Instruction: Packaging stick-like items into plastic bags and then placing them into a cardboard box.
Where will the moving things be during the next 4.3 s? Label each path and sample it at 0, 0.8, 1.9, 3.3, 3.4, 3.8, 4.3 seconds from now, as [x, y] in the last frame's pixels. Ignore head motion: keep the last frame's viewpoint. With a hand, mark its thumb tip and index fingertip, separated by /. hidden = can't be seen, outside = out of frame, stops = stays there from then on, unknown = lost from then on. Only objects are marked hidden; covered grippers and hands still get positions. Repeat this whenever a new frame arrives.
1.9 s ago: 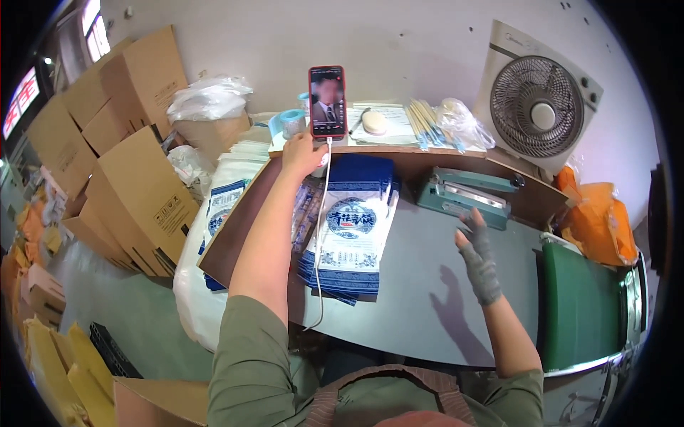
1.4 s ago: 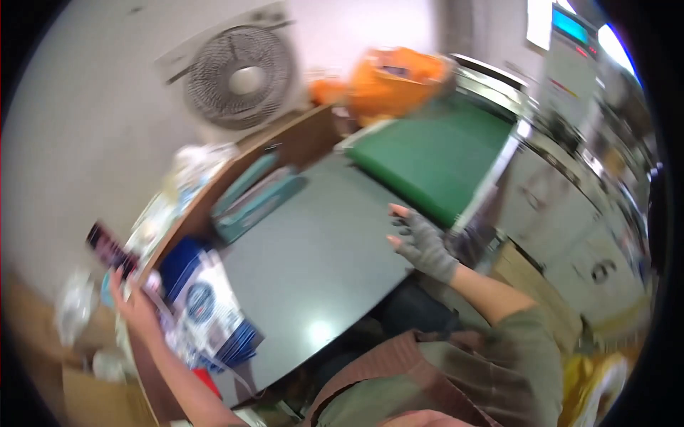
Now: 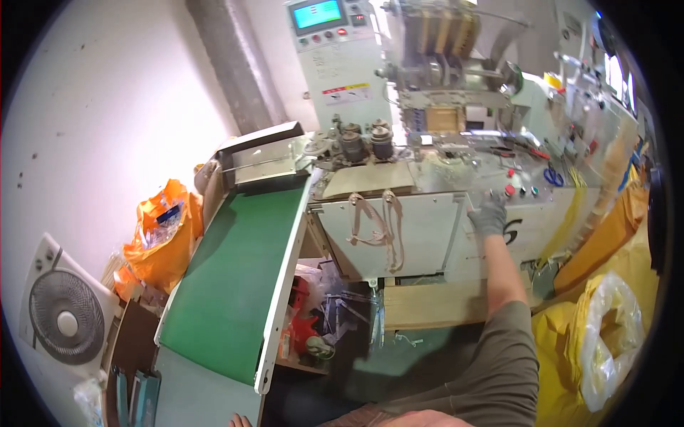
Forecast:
left hand: outside/[245, 417] outside/[240, 418] outside unknown
right hand: [469, 209]/[485, 190] [470, 220]/[478, 192] outside outside outside outside [276, 296]/[265, 286]

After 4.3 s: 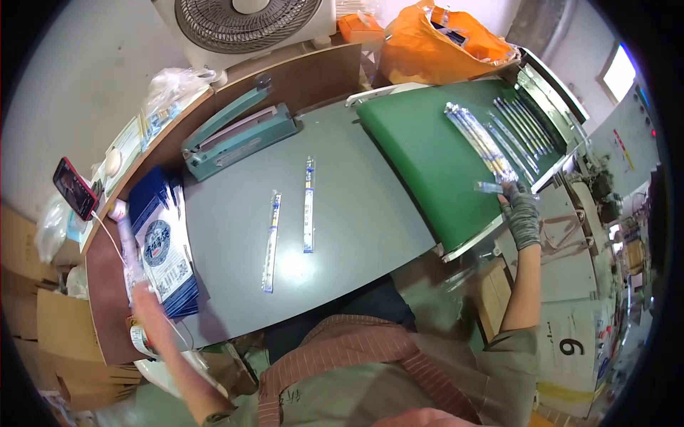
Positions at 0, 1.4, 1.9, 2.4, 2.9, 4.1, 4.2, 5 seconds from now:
bundle of wrapped chopsticks: [483, 144] [483, 144] [483, 144] [483, 144] [483, 144] [288, 223] [279, 222] [294, 222]
left hand: [142, 289]/[147, 283] [106, 182]/[82, 205] [102, 186]/[77, 215] [72, 222]/[71, 233] [290, 235]/[272, 212] [310, 216]/[283, 191] [298, 207]/[273, 188] [306, 193]/[273, 192]
right hand: [503, 201]/[505, 186] [494, 131]/[493, 124] [489, 130]/[493, 124] [510, 131]/[528, 124] [511, 140]/[508, 130] [502, 146]/[512, 136] [474, 148]/[474, 132] [314, 185]/[313, 180]

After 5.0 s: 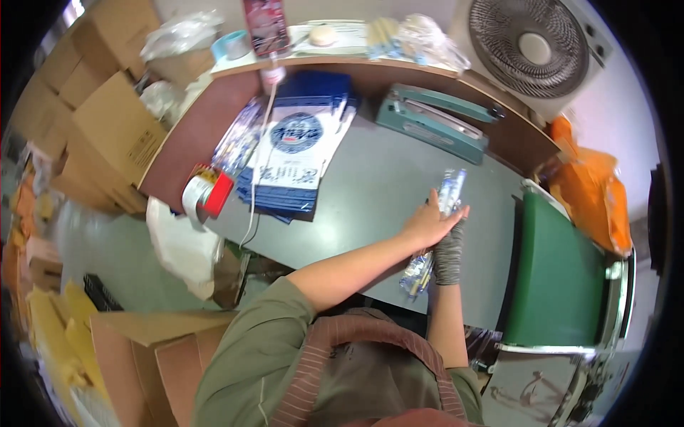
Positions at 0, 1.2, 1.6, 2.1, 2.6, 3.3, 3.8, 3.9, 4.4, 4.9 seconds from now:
bundle of wrapped chopsticks: [436, 230] [448, 265] [358, 332] [377, 373] [397, 414] outside [399, 379] [392, 385] [391, 335] hidden
blue and white plastic bag: [293, 144] [293, 144] [293, 144] [293, 144] [293, 143] [374, 207] [361, 197] [413, 209] [414, 199] [486, 211]
left hand: [457, 216]/[426, 188] [436, 274]/[444, 221] [363, 270]/[363, 260] [292, 190]/[282, 182] [287, 164]/[291, 160] [389, 269]/[393, 263] [386, 252]/[389, 247] [390, 279]/[401, 270] [377, 261]/[383, 244] [459, 189]/[467, 175]
right hand: [459, 213]/[454, 207] [437, 235]/[469, 195] [411, 256]/[403, 250] unknown

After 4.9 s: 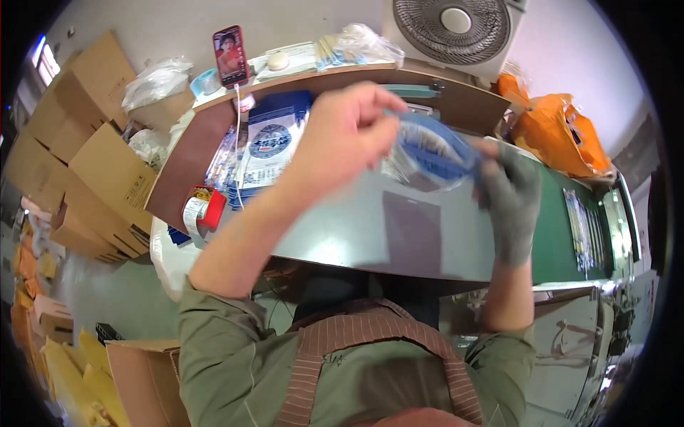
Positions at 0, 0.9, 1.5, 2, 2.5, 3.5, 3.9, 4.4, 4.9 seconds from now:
blue and white plastic bag: [430, 153] [379, 193] stops
bundle of wrapped chopsticks: [582, 230] [572, 236] [580, 231] [533, 203] [503, 207] [456, 209] [454, 210] [463, 220] [432, 240]
blue and white plastic bag: [267, 147] [267, 147] [267, 147] [267, 147] [280, 157] [274, 163] [269, 159] [350, 134] [454, 199]
left hand: [391, 134]/[398, 124] [355, 236]/[361, 226] [291, 203]/[293, 177] [274, 213]/[279, 200] [280, 213]/[278, 209] [290, 206]/[298, 192] [277, 198]/[273, 192] [366, 181]/[373, 175] [428, 233]/[436, 227]
right hand: [483, 162]/[468, 151] [533, 211]/[552, 191] [578, 240]/[587, 225] [532, 221]/[540, 197] [484, 207]/[501, 200] [455, 232]/[467, 207] [453, 234]/[464, 210] [459, 249]/[473, 223] [448, 271]/[461, 240]

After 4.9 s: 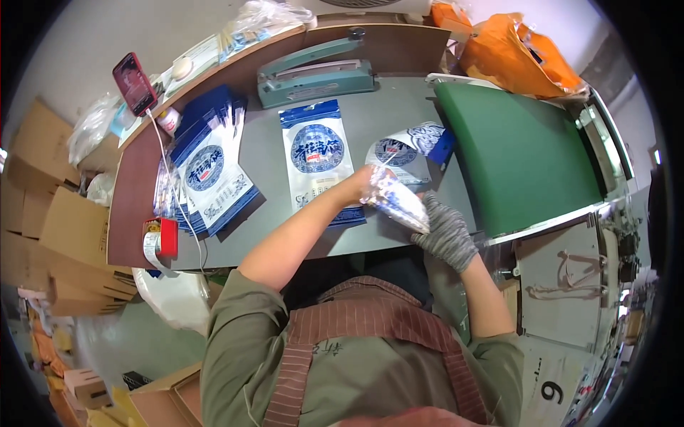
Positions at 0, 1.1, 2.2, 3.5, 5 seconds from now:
blue and white plastic bag: [320, 160] [320, 160] [320, 160] [320, 160] [215, 275]
bundle of wrapped chopsticks: [397, 200] [430, 256] hidden hidden hidden
blue and white plastic bag: [408, 152] [385, 134] [435, 191] [390, 123] [199, 333]
left hand: [389, 195]/[397, 186] [419, 214]/[431, 203] [398, 112]/[389, 108] [376, 83]/[363, 71] [196, 397]/[165, 347]
right hand: [419, 233]/[425, 196] [420, 227]/[420, 217] [469, 133]/[449, 122] [458, 82]/[440, 76] [212, 281]/[209, 269]

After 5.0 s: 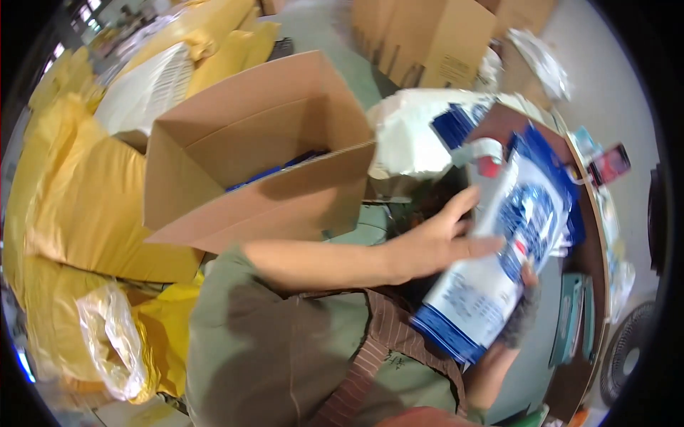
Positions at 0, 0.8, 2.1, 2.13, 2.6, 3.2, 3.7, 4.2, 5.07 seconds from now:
blue and white plastic bag: [511, 256] [269, 202] hidden hidden hidden hidden hidden hidden hidden
blue and white plastic bag: [500, 248] [266, 191] hidden hidden hidden hidden hidden hidden hidden
bundle of wrapped chopsticks: [479, 421] [479, 421] [479, 421] [479, 421] [485, 394] [482, 370] [528, 371] [461, 350] [461, 353]
left hand: [497, 260]/[490, 198] [259, 189]/[261, 191] [489, 364]/[496, 354] [490, 371]/[494, 359] [490, 397]/[505, 383] [509, 383]/[513, 358] [503, 380]/[548, 356] [462, 352]/[459, 348] [500, 240]/[502, 239]
right hand: [521, 265]/[509, 245] [355, 215]/[349, 199] outside outside [482, 399]/[488, 409] [500, 378]/[503, 375] [530, 362]/[554, 374] [503, 341]/[503, 339] [495, 344]/[495, 343]

